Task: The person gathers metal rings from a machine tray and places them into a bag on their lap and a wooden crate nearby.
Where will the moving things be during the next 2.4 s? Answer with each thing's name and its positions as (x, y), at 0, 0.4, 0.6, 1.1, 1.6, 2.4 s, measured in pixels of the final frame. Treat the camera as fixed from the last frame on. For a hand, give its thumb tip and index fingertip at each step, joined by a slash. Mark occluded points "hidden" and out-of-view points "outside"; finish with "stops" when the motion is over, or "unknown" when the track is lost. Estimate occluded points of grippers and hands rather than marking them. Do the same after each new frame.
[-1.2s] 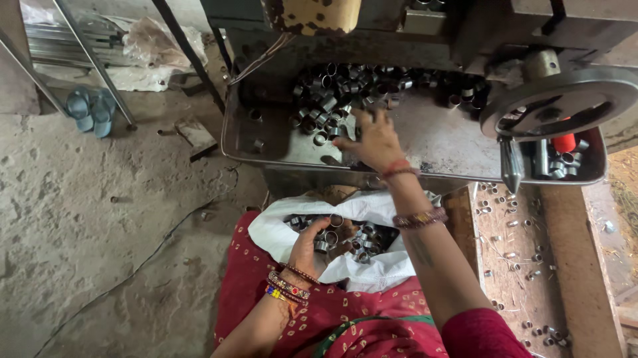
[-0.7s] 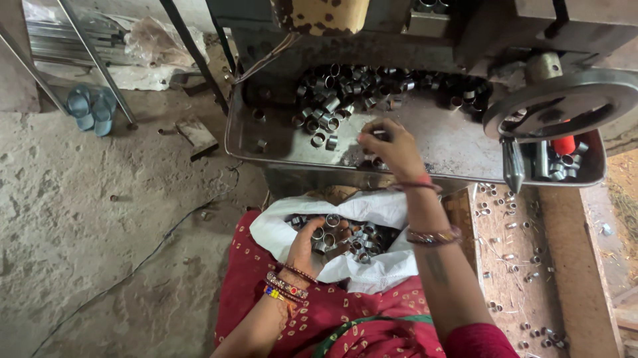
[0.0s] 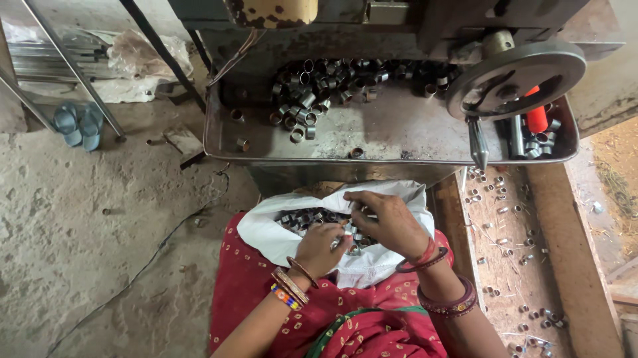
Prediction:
small bunch of metal rings: (363, 213) (349, 201) (337, 208) hidden hidden hidden
left hand: (346, 236)/(344, 233) (341, 231)/(326, 222) (315, 204)/(330, 205) (310, 218)/(322, 221) (300, 216)/(311, 218) (295, 129)/(294, 113)
right hand: (353, 214)/(347, 196) (344, 205)/(337, 185) (333, 215)/(327, 194) (319, 107)/(307, 94) (431, 209)/(433, 178) (409, 112)/(400, 85)

